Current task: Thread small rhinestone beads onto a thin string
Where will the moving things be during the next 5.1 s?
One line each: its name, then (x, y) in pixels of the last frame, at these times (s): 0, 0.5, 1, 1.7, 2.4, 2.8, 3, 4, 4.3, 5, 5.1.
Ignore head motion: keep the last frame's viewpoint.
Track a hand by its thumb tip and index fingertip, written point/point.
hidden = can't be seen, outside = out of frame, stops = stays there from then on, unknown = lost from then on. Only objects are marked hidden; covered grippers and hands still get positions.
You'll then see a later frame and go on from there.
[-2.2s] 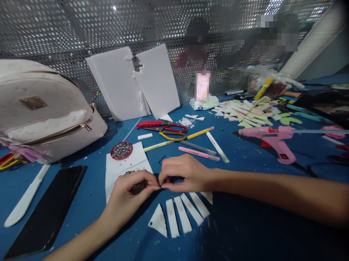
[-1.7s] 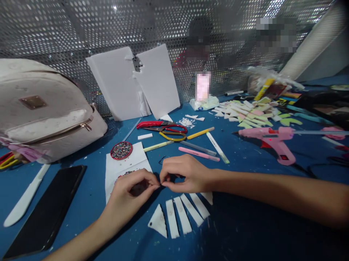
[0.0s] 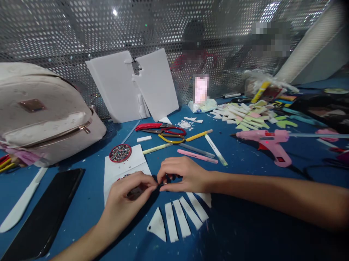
thin clear string: (159, 187) (160, 189) (166, 178) (158, 186) (160, 181) (160, 181) (160, 180) (160, 181) (159, 181) (160, 186) (160, 187)
left hand: (153, 185)/(156, 189) (155, 189)/(155, 192) (155, 204)/(166, 209) (152, 184)/(152, 187) (152, 184)/(152, 184) (152, 184)/(152, 185) (152, 184)/(152, 184) (152, 184)/(152, 185) (152, 183)/(153, 185) (156, 186)/(160, 190) (157, 187)/(160, 191)
right hand: (160, 192)/(161, 186) (163, 188)/(161, 191) (168, 155)/(169, 156) (161, 189)/(157, 186) (166, 178)/(167, 181) (166, 177)/(167, 180) (166, 177)/(167, 179) (166, 176)/(167, 180) (165, 177)/(166, 180) (163, 184)/(163, 187) (163, 185)/(163, 188)

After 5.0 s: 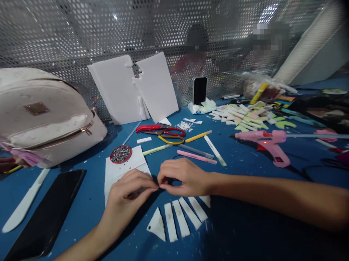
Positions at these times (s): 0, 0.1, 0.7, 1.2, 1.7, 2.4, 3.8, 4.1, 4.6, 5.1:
thin clear string: (159, 186) (159, 187) (161, 193) (165, 181) (160, 190) (164, 173) (163, 172) (163, 173) (163, 171) (162, 169)
left hand: (156, 186)/(160, 190) (156, 187)/(160, 191) (159, 192)/(158, 195) (160, 212)/(168, 217) (157, 190)/(156, 194) (130, 166)/(131, 167) (126, 178)/(127, 179) (125, 181)/(125, 184) (123, 185)/(123, 186) (123, 181)/(122, 185)
right hand: (163, 185)/(163, 188) (163, 185)/(162, 188) (162, 189)/(161, 191) (167, 162)/(167, 163) (161, 188)/(158, 189) (163, 162)/(164, 165) stops

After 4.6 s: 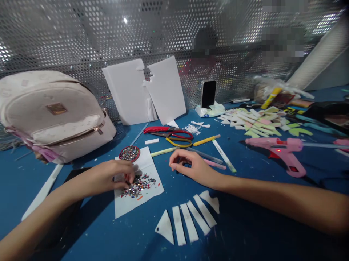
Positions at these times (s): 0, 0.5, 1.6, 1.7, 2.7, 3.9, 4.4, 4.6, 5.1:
thin clear string: (172, 174) (171, 172) (171, 172) (171, 171) (171, 173) (169, 185) stops
left hand: (131, 186)/(131, 187) (132, 181)/(130, 186) (128, 179)/(129, 184) (128, 179)/(128, 184) (128, 184)/(127, 188) (161, 186)/(158, 183) (161, 189)/(161, 186) stops
right hand: (170, 166)/(171, 168) (169, 164)/(170, 167) (170, 163)/(172, 165) (170, 163)/(171, 166) (171, 165)/(171, 167) (173, 185)/(175, 186) stops

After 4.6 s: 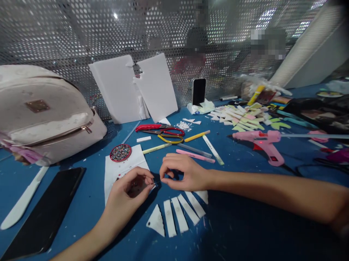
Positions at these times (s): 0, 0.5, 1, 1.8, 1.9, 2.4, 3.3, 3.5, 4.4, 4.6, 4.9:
thin clear string: (159, 181) (158, 180) (159, 184) (161, 189) (163, 188) (163, 179) (160, 174) stops
left hand: (153, 185)/(152, 181) (152, 184)/(153, 181) (155, 185)/(156, 185) (161, 190)/(155, 193) (162, 196)/(160, 201) (162, 210)/(172, 217) (157, 188)/(157, 192) (142, 169)/(143, 168) (110, 155)/(112, 156) (110, 154)/(117, 157) (107, 154)/(120, 153)
right hand: (163, 180)/(165, 181) (163, 179)/(164, 182) (163, 182)/(164, 183) (164, 184)/(163, 187) (165, 178)/(163, 180) (164, 164)/(164, 164) (159, 167)/(162, 167) stops

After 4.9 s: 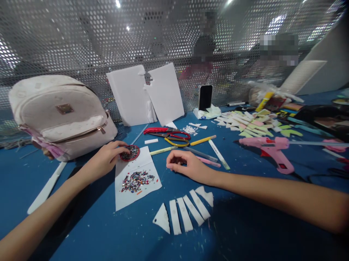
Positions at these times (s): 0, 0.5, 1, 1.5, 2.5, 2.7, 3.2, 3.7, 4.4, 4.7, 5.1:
left hand: (118, 154)/(130, 154) (118, 155)/(134, 155) (124, 155)/(134, 152) (130, 154)/(134, 154) (130, 149)/(128, 151) (129, 148)/(128, 150) (131, 152)/(132, 154) (132, 154)/(132, 155) (128, 147)/(127, 149) (136, 153)/(133, 155) (142, 164)/(143, 166)

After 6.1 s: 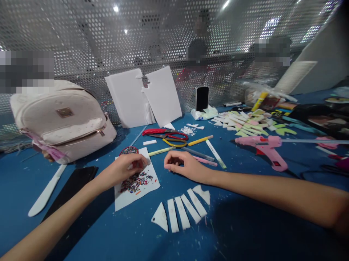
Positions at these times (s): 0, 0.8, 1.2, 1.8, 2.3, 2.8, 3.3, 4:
thin clear string: (165, 173) (167, 168) hidden hidden hidden (162, 178) (164, 182) (164, 184)
left hand: (143, 167)/(147, 166) (159, 181)/(162, 180) (152, 164)/(153, 161) (165, 175)/(165, 169) (168, 181)/(167, 174) (159, 184)/(159, 174) (159, 183)/(157, 172) (161, 186)/(160, 175)
right hand: (164, 166)/(167, 168) (166, 162)/(168, 163) (174, 147)/(170, 149) (167, 178)/(161, 182) (166, 186)/(163, 189) (167, 179)/(163, 179) (166, 181)/(164, 182) (165, 180)/(166, 183)

